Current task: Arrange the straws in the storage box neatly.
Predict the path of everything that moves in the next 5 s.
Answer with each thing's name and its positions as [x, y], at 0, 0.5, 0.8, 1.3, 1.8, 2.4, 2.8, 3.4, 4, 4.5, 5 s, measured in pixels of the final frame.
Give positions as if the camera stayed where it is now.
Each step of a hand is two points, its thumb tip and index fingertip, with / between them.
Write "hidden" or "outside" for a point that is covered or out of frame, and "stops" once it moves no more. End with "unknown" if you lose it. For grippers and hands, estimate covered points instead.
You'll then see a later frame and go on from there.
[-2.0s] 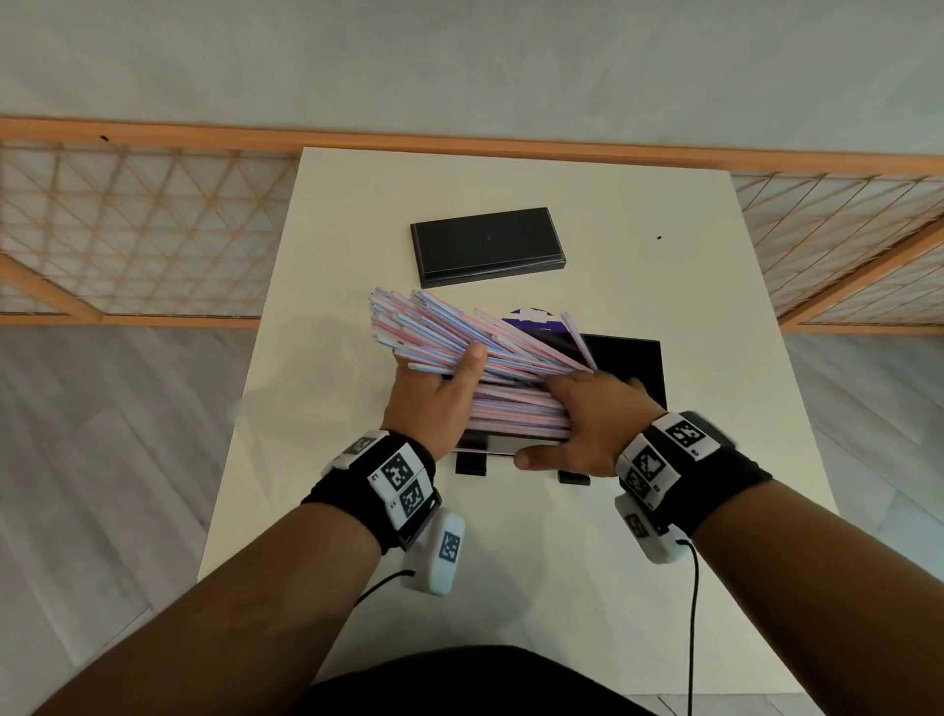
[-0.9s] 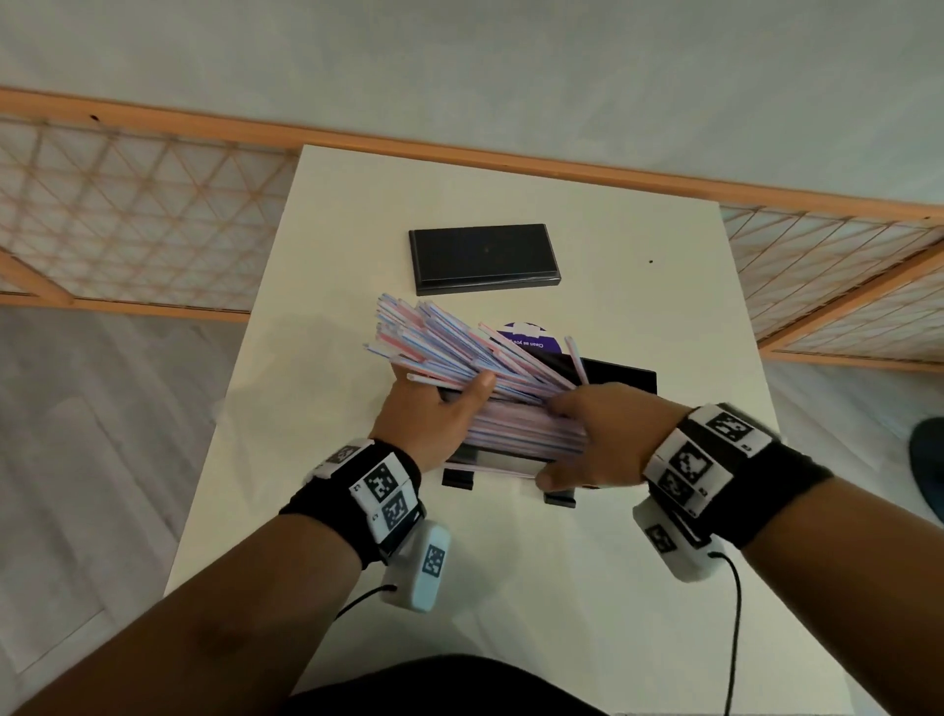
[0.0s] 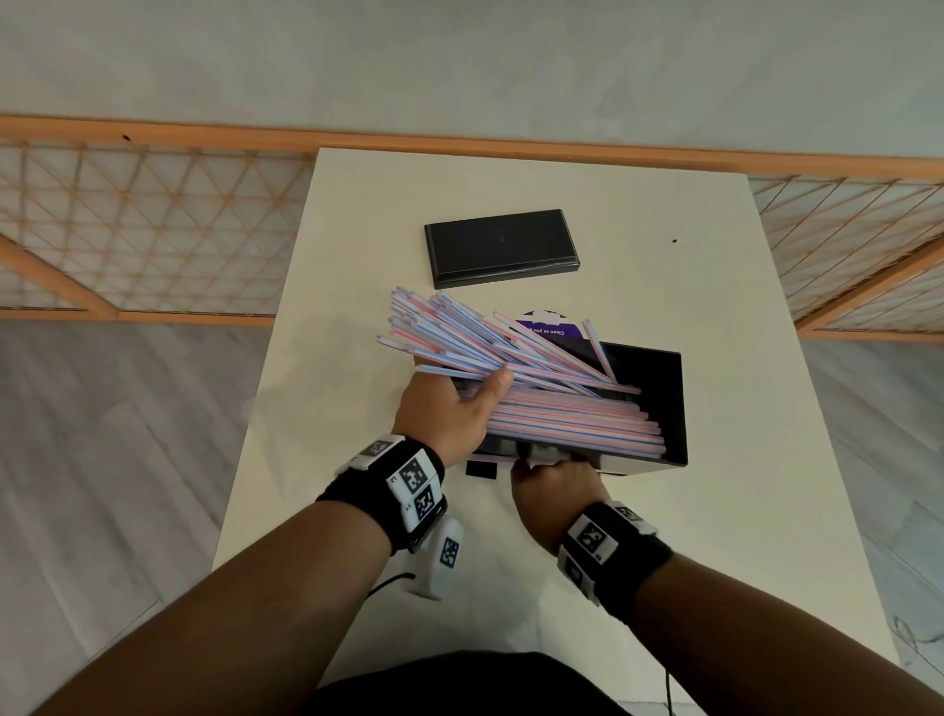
bunch of pink and blue striped straws: [513, 375] [514, 374] [506, 365] [503, 367] [510, 359] [515, 358] [513, 357] [499, 358] [518, 356] [506, 355] [509, 355]
left hand: [503, 371]/[490, 363] [507, 362]/[492, 356] [483, 323]/[472, 327] [477, 346]/[468, 355] [516, 333]/[493, 331] [497, 344]/[486, 347] [496, 343]/[475, 339] [459, 324]/[421, 331] [549, 366]/[548, 387] [576, 347]/[573, 346] [584, 323]/[569, 335]
right hand: [547, 501]/[545, 490] [541, 524]/[538, 515] [591, 488]/[590, 479] [566, 400]/[598, 382] [562, 380]/[582, 364] [566, 352]/[563, 343] [564, 349]/[566, 347] [518, 404]/[534, 386] [534, 425]/[556, 389] [536, 459]/[560, 386] [569, 453]/[575, 393]

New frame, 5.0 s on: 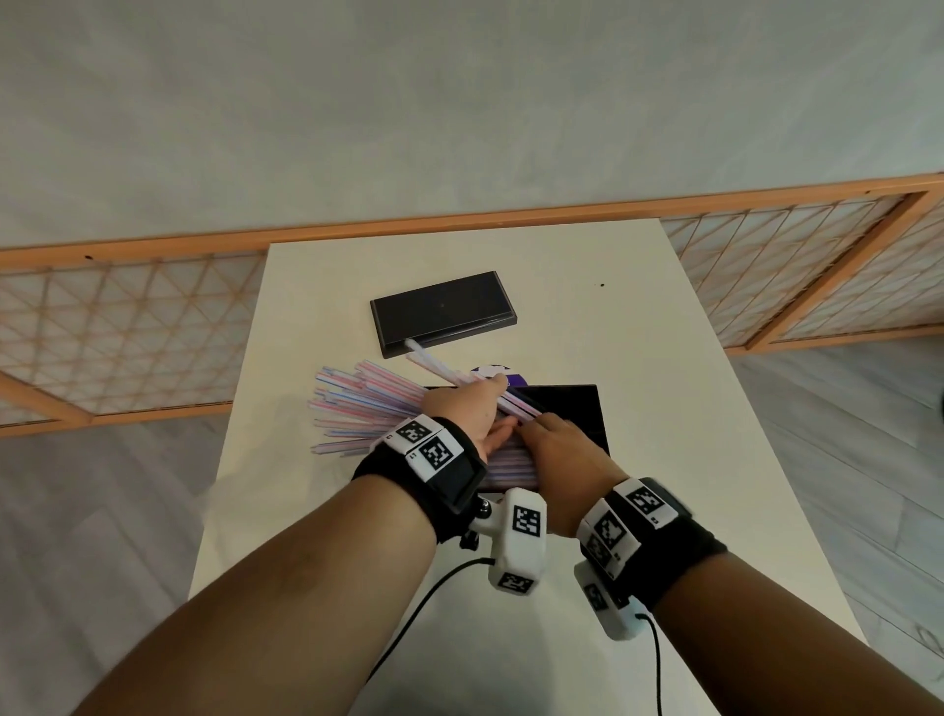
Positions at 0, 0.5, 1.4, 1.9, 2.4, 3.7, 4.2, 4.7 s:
left hand: [506, 376]/[496, 389] [492, 385]/[486, 393] [487, 370]/[490, 384] [358, 291]/[428, 334] [451, 343]/[445, 396] [424, 381]/[400, 447] [337, 338]/[300, 358] [383, 356]/[375, 385]
right hand: [510, 503]/[512, 442] [499, 497]/[518, 438] [481, 410]/[483, 399] [462, 412]/[478, 423] [442, 423]/[442, 416] [444, 450]/[481, 440] [437, 479]/[481, 438] [457, 444]/[483, 412]

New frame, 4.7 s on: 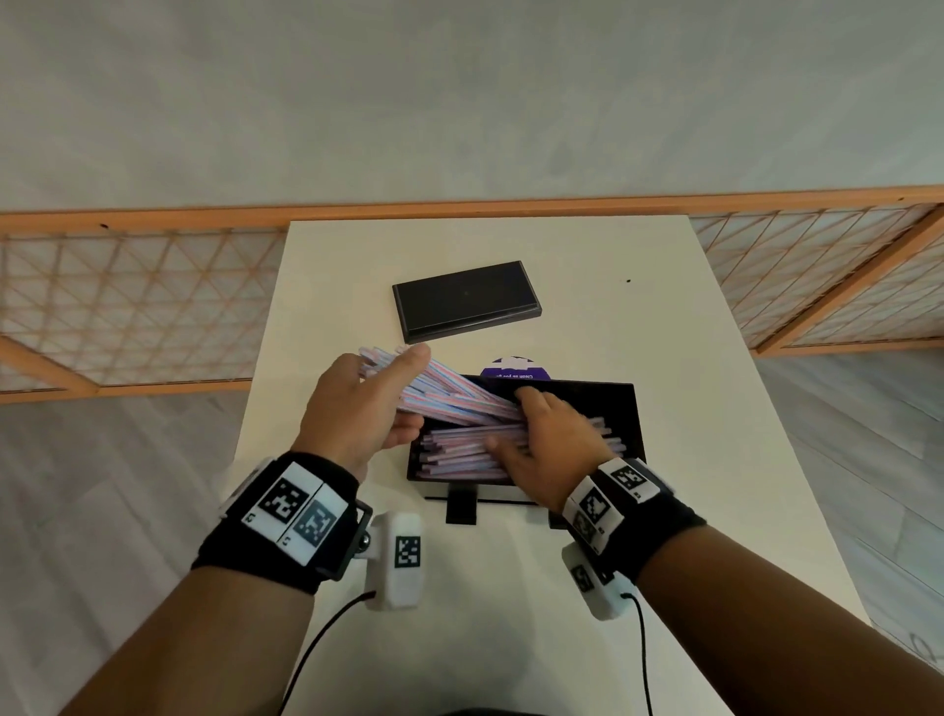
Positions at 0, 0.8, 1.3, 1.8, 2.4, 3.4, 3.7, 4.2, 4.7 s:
left hand: [423, 344]/[409, 373] [413, 357]/[424, 379] [430, 347]/[427, 392] [429, 338]/[412, 370] [501, 397]/[485, 396] [501, 426]/[506, 400] [481, 412]/[477, 394] [514, 421]/[480, 391] [509, 420]/[494, 422]
right hand: [488, 437]/[513, 406] [470, 436]/[481, 396] [491, 423]/[485, 392] [492, 422]/[479, 392] [493, 432]/[500, 410] [479, 435]/[492, 414] [490, 438]/[504, 416] [494, 442]/[503, 426] [484, 446]/[502, 432]

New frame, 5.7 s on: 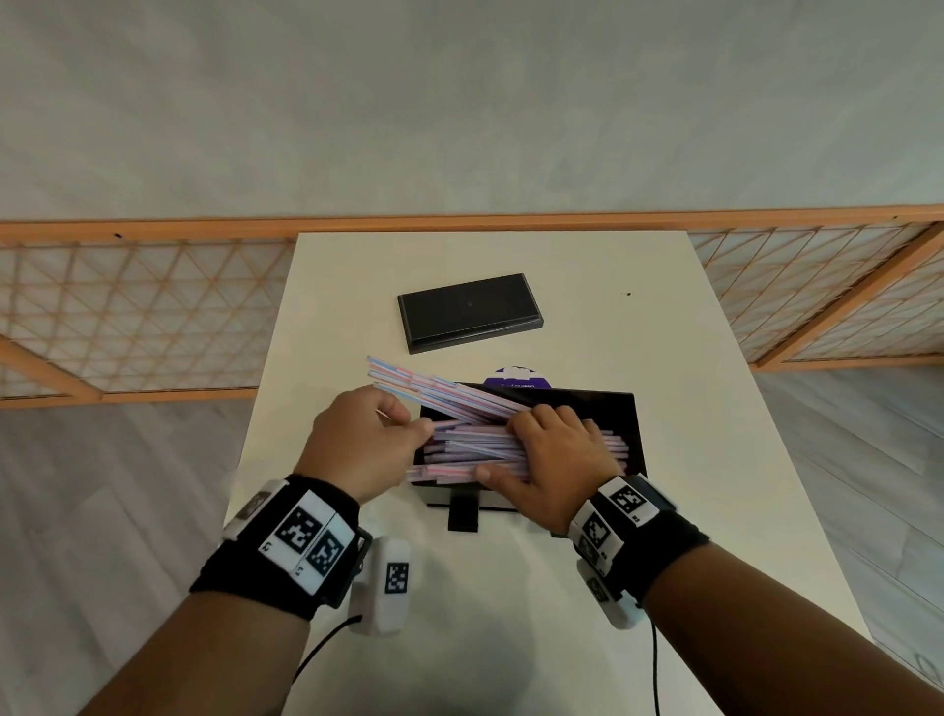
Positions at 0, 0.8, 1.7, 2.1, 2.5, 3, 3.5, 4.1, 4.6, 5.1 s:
bunch of pink and blue striped straws: [488, 434] [486, 436] [501, 436] [510, 439] [496, 439] [491, 439] [503, 439] [513, 443] stops
single striped straw: hidden [524, 417] [541, 384] [571, 367] hidden hidden hidden hidden hidden hidden
left hand: [429, 413]/[408, 422] [394, 419]/[396, 427] [512, 456]/[499, 431] [505, 450]/[510, 427] [454, 449]/[478, 443] [444, 439]/[445, 430] [517, 484]/[495, 437] [492, 509]/[489, 442] [514, 518]/[505, 435] [504, 410]/[500, 403]
right hand: [476, 465]/[507, 433] [490, 442]/[504, 411] [538, 384]/[524, 386] [568, 368]/[543, 355] [519, 429]/[506, 416] [507, 459]/[514, 429] [503, 522]/[547, 431] [515, 518]/[539, 442] [503, 518]/[542, 438] [516, 506]/[543, 443]

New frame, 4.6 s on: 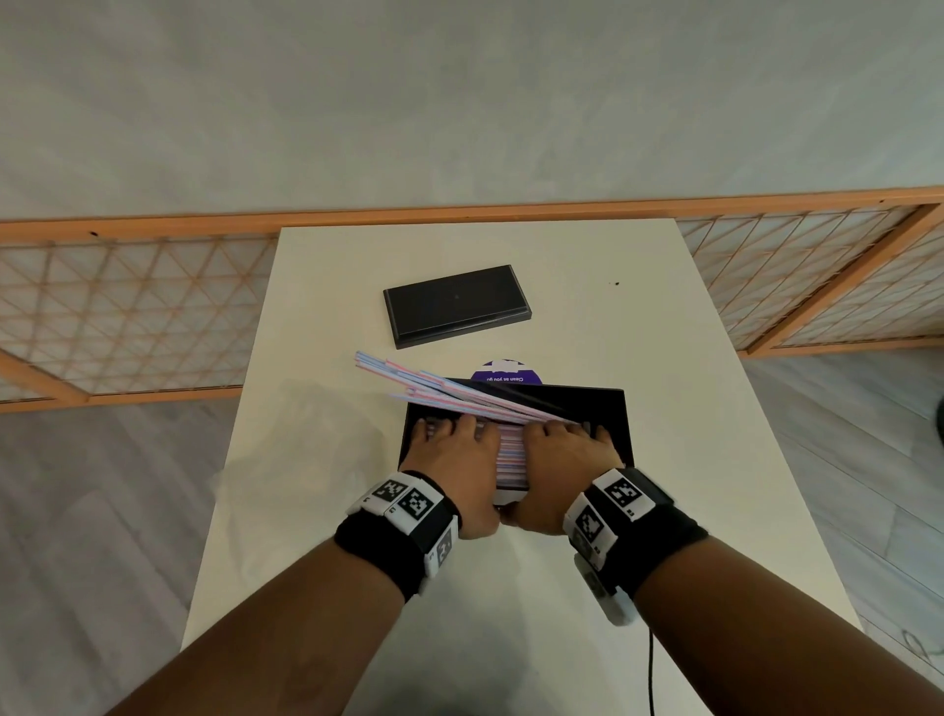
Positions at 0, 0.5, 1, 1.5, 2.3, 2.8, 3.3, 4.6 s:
bunch of pink and blue striped straws: [504, 438] [498, 441] [500, 424] [502, 424] [487, 423] [483, 435] [482, 435] [496, 441]
left hand: [502, 513]/[492, 430] [489, 405]/[485, 398] [515, 381]/[508, 379] [503, 375]/[504, 382] [494, 380]/[503, 388] [479, 376]/[489, 408] [468, 420]/[472, 415] [480, 418]/[481, 406]
right hand: [491, 513]/[530, 431] [504, 500]/[531, 436] [502, 497]/[524, 425] [513, 493]/[522, 430] [514, 434]/[522, 424] [519, 439]/[534, 452] [458, 467]/[507, 428] [484, 508]/[510, 433]

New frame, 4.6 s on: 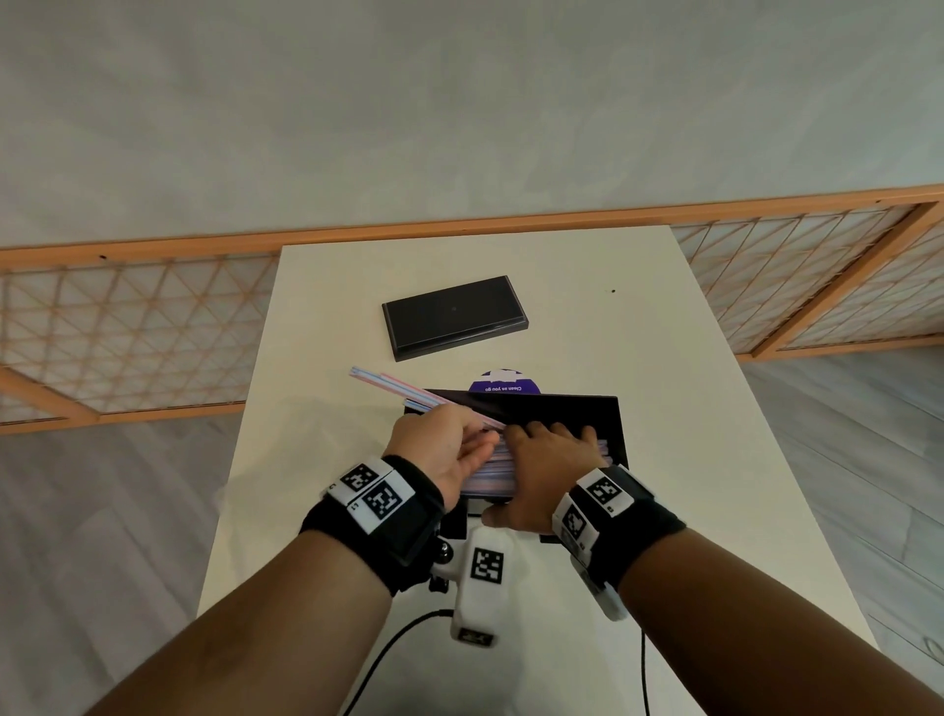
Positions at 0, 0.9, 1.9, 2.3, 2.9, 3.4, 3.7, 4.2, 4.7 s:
bunch of pink and blue striped straws: [493, 450] [491, 450] [485, 441] [468, 418] [471, 440] [480, 457] [476, 448] [483, 451] [486, 452]
left hand: [476, 428]/[477, 416] [474, 385]/[472, 402] [464, 380]/[466, 410] [477, 374]/[474, 407] [365, 304]/[387, 281] [504, 377]/[501, 388] [504, 432]/[507, 428] [455, 396]/[459, 417] [461, 449]/[473, 407]
right hand: [481, 517]/[507, 442] [481, 513]/[501, 437] [482, 462]/[506, 398] [474, 433]/[464, 383] [484, 420]/[507, 442] [475, 423]/[480, 424] [483, 434]/[497, 425] [486, 450]/[519, 442] [473, 477]/[507, 453]

